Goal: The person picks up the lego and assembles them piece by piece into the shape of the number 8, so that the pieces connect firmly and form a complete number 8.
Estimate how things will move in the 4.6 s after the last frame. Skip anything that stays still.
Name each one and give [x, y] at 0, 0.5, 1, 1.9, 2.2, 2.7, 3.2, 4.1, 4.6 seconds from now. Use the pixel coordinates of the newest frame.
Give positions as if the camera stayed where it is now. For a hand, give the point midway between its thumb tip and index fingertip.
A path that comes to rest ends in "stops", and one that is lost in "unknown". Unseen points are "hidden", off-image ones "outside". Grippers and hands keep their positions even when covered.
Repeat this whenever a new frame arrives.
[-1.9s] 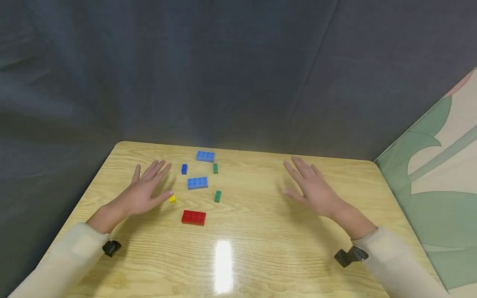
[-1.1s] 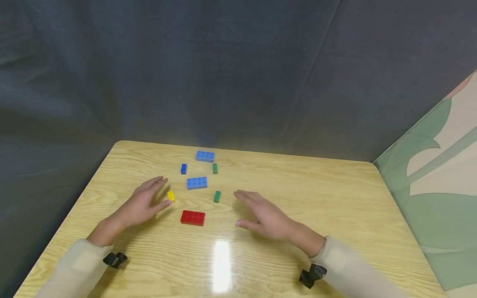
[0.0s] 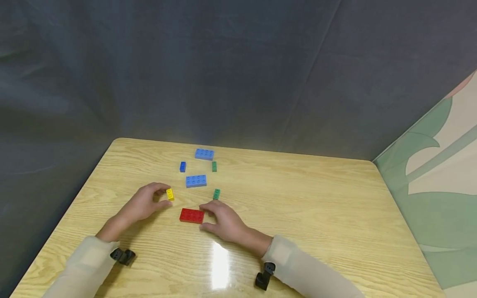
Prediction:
small yellow lego brick: [170, 195] [170, 194] [170, 194] [178, 207] [181, 211] stops
left hand: [176, 195] [177, 194] [177, 194] [185, 209] [187, 212] [188, 214] stops

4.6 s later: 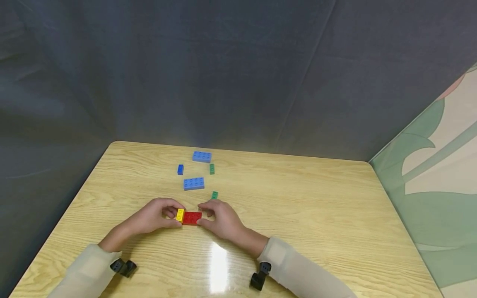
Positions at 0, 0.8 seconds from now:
right hand: [203, 213] [217, 194]

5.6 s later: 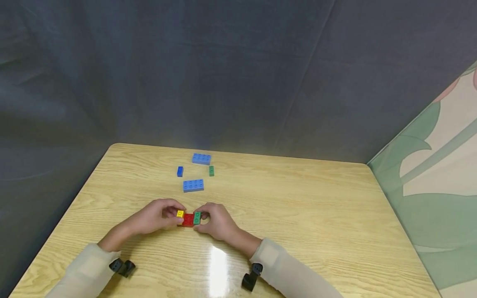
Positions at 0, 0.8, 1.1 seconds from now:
left hand: [189, 217] [193, 184] [196, 183]

